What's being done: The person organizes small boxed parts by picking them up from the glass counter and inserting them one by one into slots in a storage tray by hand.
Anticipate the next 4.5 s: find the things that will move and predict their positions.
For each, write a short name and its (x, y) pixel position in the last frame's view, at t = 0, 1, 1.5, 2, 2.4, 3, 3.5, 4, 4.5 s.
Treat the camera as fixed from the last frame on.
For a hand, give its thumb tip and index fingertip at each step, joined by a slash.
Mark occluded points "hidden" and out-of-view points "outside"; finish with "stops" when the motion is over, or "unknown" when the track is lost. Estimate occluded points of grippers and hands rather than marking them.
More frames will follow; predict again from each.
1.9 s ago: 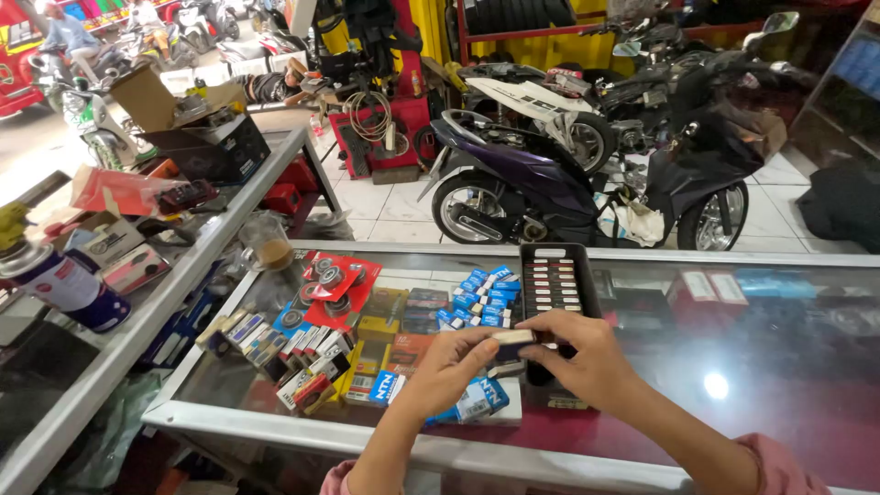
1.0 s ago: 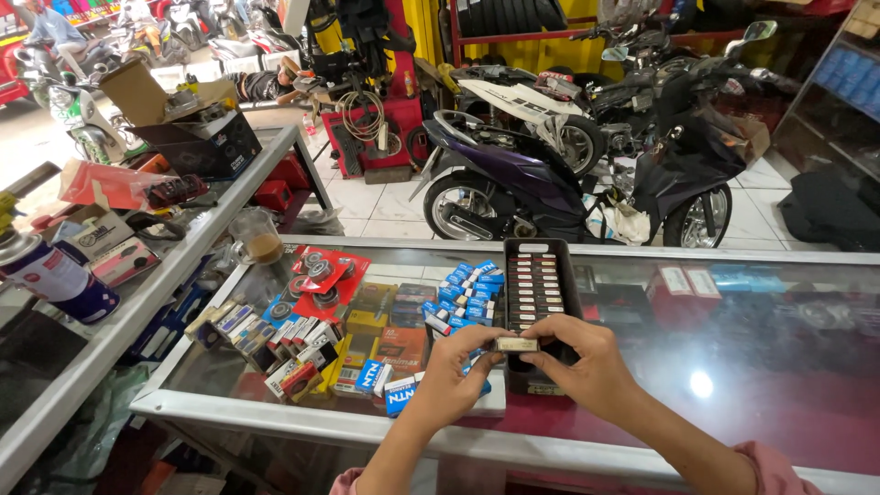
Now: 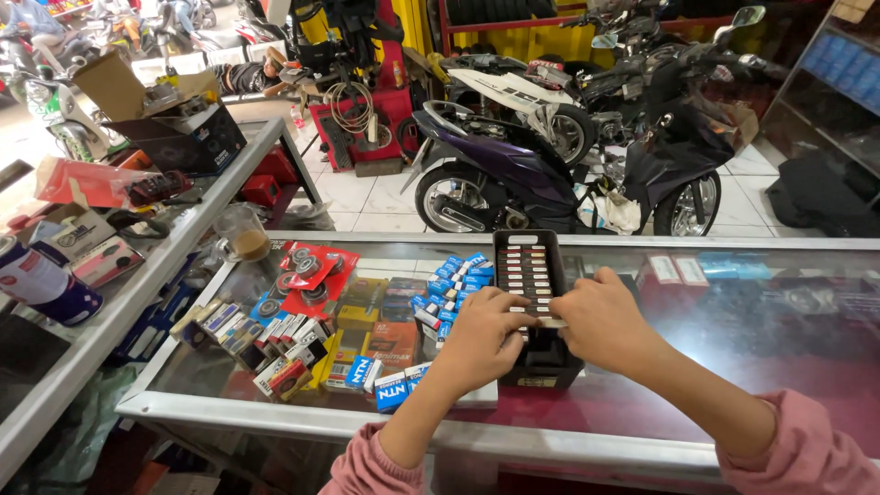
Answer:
small dark box with cream label: (546, 320) (547, 341) (547, 350) stops
small dark box with barcode label: hidden hidden (420, 317) (431, 307) (474, 325) (486, 322) (540, 329) (540, 327) (545, 343)
left hand: (517, 337)/(533, 326) (423, 326)/(432, 305) (416, 331)/(410, 315) (426, 320)/(426, 294) (465, 338)/(467, 306) (486, 334)/(482, 298) (524, 337)/(528, 325) (526, 339)/(523, 336) (539, 354)/(531, 351)
right hand: (569, 329)/(563, 322) (484, 324)/(493, 316) (431, 333)/(436, 314) (444, 315)/(441, 305) (472, 304)/(465, 298) (498, 312)/(484, 287) (542, 338)/(552, 322) (560, 341)/(556, 336) (552, 340)/(554, 334)

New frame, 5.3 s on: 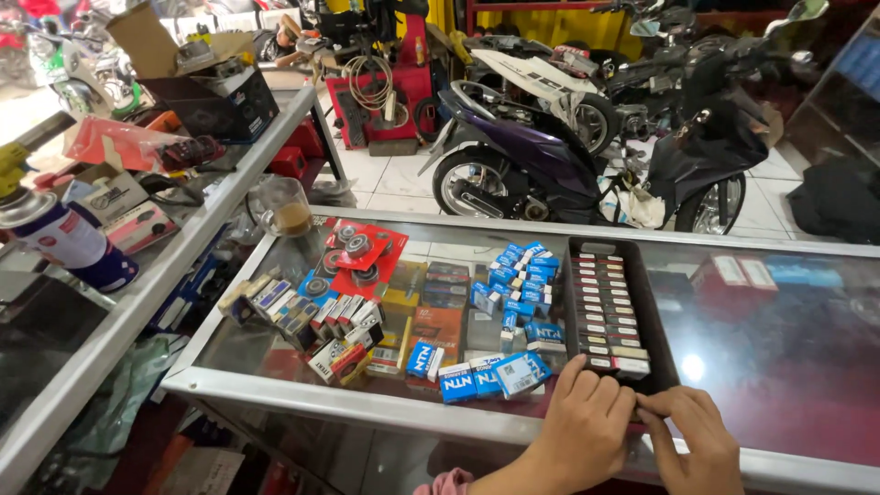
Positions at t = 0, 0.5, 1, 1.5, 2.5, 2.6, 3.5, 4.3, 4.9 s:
black storage tray: (615, 327) (618, 327) (642, 323) (623, 330) stops
blue NTN bearing box: (521, 373) (521, 373) (526, 362) (602, 370) (614, 358) (614, 356) (631, 354) (600, 371) (605, 377)
left hand: (623, 420)/(626, 401) (588, 418)/(589, 370) (565, 376)/(560, 346) (643, 379)/(646, 350) (633, 384)/(627, 341) (633, 383)/(627, 341) (643, 378)/(638, 345) (617, 418)/(611, 386) (564, 400)/(555, 347)
right hand: (647, 413)/(647, 397) (643, 422)/(647, 404) (681, 422)/(682, 393) (680, 396)/(685, 369) (638, 378)/(652, 345) (639, 378)/(653, 344) (644, 358)/(640, 339) (617, 383)/(606, 358) (596, 364)/(597, 357)

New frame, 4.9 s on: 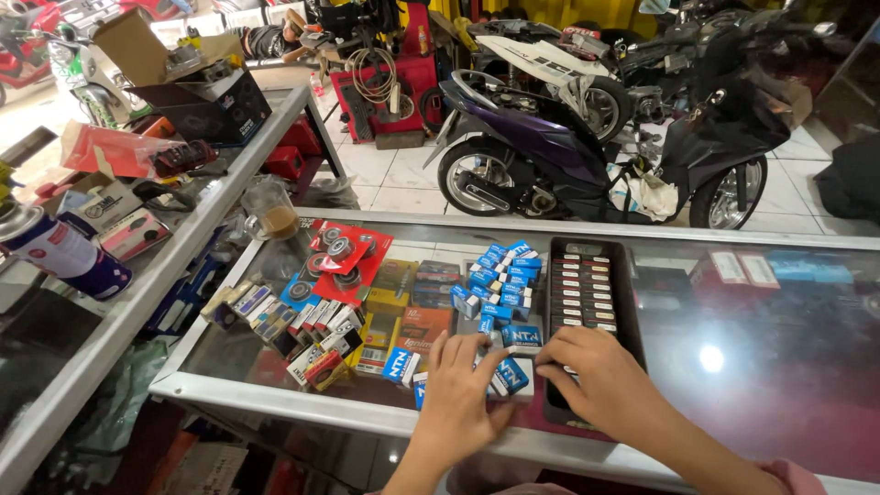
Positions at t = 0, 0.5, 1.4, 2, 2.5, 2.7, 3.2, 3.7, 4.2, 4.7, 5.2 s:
blue NTN bearing box: (521, 337) (510, 337) (512, 364) (534, 367) (532, 368) (531, 369) (537, 364) (542, 368) (551, 361) (579, 344) (579, 383)
left hand: (513, 406)/(504, 352) (490, 396)/(471, 337) (513, 395)/(495, 328) (540, 391)/(520, 330) (535, 390)/(511, 333) (538, 389)/(520, 337) (509, 338)/(545, 347) (510, 354)/(550, 329) (522, 362)/(535, 334) (554, 353)/(561, 318) (563, 386)/(564, 371)
right hand: (542, 371)/(545, 364) (536, 356)/(529, 337) (530, 379)/(500, 337) (556, 364)/(552, 358) (544, 395)/(556, 361) (549, 394)/(555, 362) (548, 400)/(551, 355) (553, 391)/(553, 372) (571, 372)/(575, 346) (601, 352)/(599, 322) (590, 398)/(582, 375)

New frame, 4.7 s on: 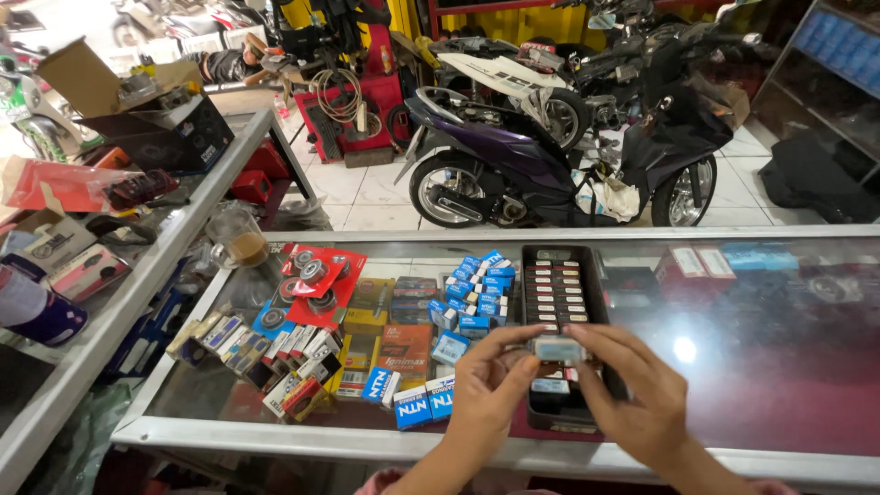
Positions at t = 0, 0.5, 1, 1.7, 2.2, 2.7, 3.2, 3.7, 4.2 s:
blue NTN bearing box: (558, 351) (560, 391) (545, 387) (550, 400) stops
blue NTN bearing box: (450, 349) (450, 349) (450, 349) (453, 346) (507, 357) (515, 368) (525, 364) (534, 351) (546, 237)
left hand: (535, 362)/(538, 327) (546, 394)/(546, 379) (544, 430)/(548, 415) (465, 358)/(446, 339) (483, 357)/(506, 348) (501, 373)/(508, 349) (511, 369)/(520, 347) (524, 357)/(530, 333) (535, 247)/(534, 232)
right hand: (579, 358)/(575, 328) (574, 404)/(564, 381) (564, 411)/(565, 388) (508, 358)/(514, 349) (514, 391)/(499, 327) (525, 401)/(520, 341) (532, 399)/(527, 338) (539, 384)/(534, 324) (553, 249)/(550, 229)

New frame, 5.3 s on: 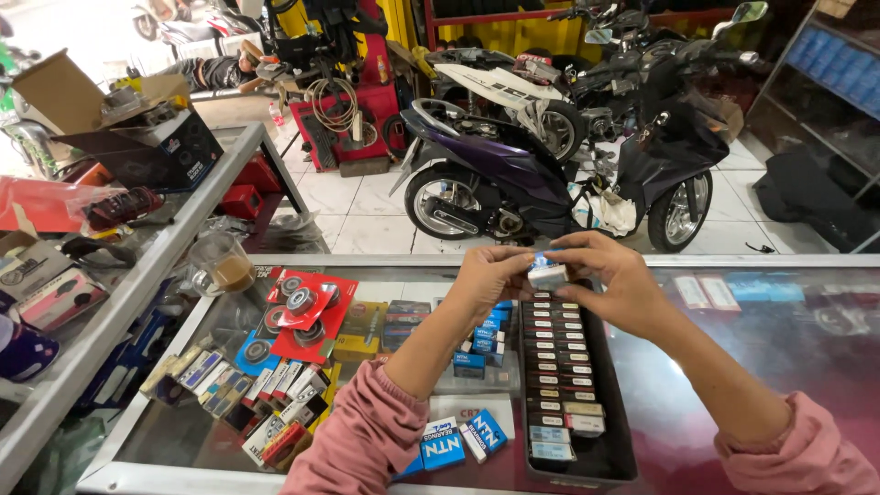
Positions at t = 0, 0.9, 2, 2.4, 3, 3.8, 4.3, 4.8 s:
blue NTN bearing box: (483, 435) (483, 435) (495, 432) (501, 395) (530, 384) (534, 375) (550, 291) (539, 290)
left hand: (528, 254)/(537, 255) (521, 268)/(532, 272) (506, 461)/(488, 414) (510, 429)/(490, 371) (522, 416)/(527, 372) (527, 397)/(527, 367) (542, 306)/(538, 288) (530, 301)/(533, 283)
right hand: (563, 293)/(549, 256) (556, 290)/(555, 273) (488, 416)/(479, 400) (512, 429)/(505, 369) (559, 366)/(537, 363) (567, 391)/(539, 358) (562, 303)/(557, 287) (554, 304)/(544, 280)

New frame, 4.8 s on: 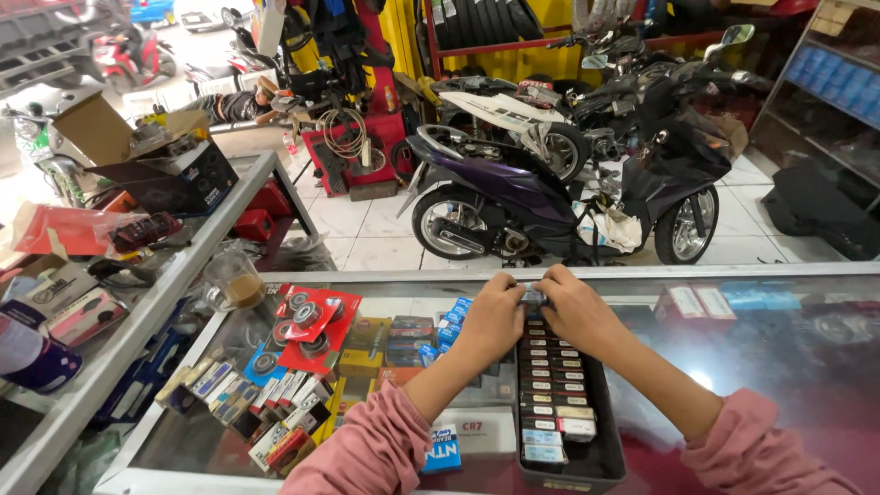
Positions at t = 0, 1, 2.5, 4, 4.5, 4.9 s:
blue NTN bearing box: (441, 450) (462, 440) (531, 318) (531, 308) (527, 311) (522, 320)
left hand: (523, 305)/(525, 288) (466, 469)/(460, 420) (524, 325)/(525, 304) (526, 329)/(524, 303) (534, 335)/(522, 287) (529, 339)/(514, 297)
right hand: (546, 309)/(536, 285) (490, 414)/(482, 399) (535, 330)/(537, 305) (540, 326)/(534, 281) (540, 337)/(539, 277) (536, 337)/(531, 295)

